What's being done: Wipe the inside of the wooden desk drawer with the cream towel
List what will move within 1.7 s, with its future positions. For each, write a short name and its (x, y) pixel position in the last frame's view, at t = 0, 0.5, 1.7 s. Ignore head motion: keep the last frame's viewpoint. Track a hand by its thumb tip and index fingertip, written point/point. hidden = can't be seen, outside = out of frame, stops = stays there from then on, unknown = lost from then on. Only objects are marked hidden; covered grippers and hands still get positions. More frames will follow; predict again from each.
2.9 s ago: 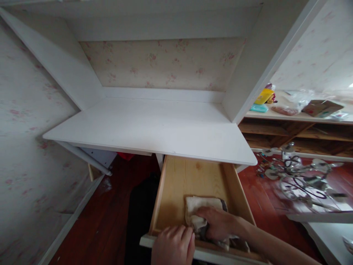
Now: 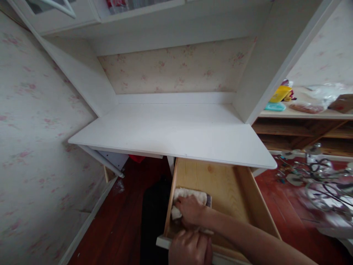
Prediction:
cream towel with dark print: (190, 205) (194, 173) (235, 222)
right hand: (181, 217)/(178, 208) (181, 178)/(178, 168) (243, 244)/(227, 235)

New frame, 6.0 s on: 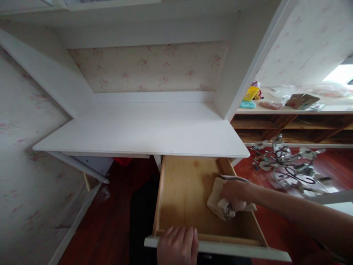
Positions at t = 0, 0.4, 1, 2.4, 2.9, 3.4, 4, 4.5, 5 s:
cream towel with dark print: (226, 197) hidden hidden (166, 181) (190, 226) (255, 209) (243, 200) (227, 168) (226, 160)
wooden drawer with white front: (203, 200) (200, 198) (197, 195) (204, 199) (202, 199) (206, 198) (204, 199) (204, 198) (204, 201)
left hand: (192, 231)/(192, 240) (165, 225)/(168, 232) (153, 229)/(159, 230) (151, 228)/(156, 235) (146, 227)/(148, 226) (173, 219)/(175, 218) (172, 220)/(174, 218) (170, 220)/(173, 220) (171, 219)/(173, 223)

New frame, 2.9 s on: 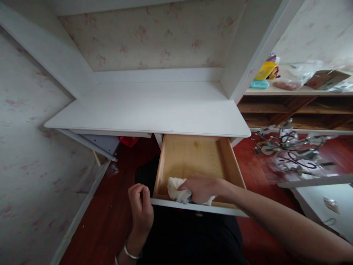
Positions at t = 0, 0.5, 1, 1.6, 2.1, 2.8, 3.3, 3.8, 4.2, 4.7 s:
cream towel with dark print: (185, 191) (246, 180) (236, 175) (226, 147) (225, 138) (173, 110) stops
wooden drawer with white front: (197, 171) (201, 171) (200, 173) (200, 172) (200, 174) (198, 171) (198, 168) (200, 155) (200, 146) (196, 144)
left hand: (146, 189)/(147, 189) (170, 186)/(172, 186) (169, 186)/(171, 186) (168, 186)/(171, 187) (168, 185)/(170, 189) (164, 183)/(168, 188) (164, 173)/(167, 180) (176, 148)/(171, 138) (183, 142)/(182, 132) (183, 133)/(183, 130)
right hand: (196, 200)/(181, 199) (272, 186)/(242, 164) (238, 188)/(221, 179) (217, 149)/(212, 147) (231, 125)/(220, 118) (158, 116)/(165, 107) (176, 111)/(176, 103) unknown

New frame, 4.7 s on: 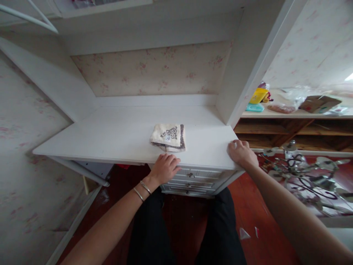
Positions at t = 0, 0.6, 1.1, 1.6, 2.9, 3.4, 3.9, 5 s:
left hand: (178, 166)/(178, 161) (140, 140)/(139, 138) stops
right hand: (231, 143)/(233, 142) (238, 144)/(240, 150) (238, 144)/(240, 151) (237, 145)/(239, 151) (238, 145)/(240, 151) (238, 145)/(240, 152) (202, 178)/(196, 174) (188, 176)/(189, 180)

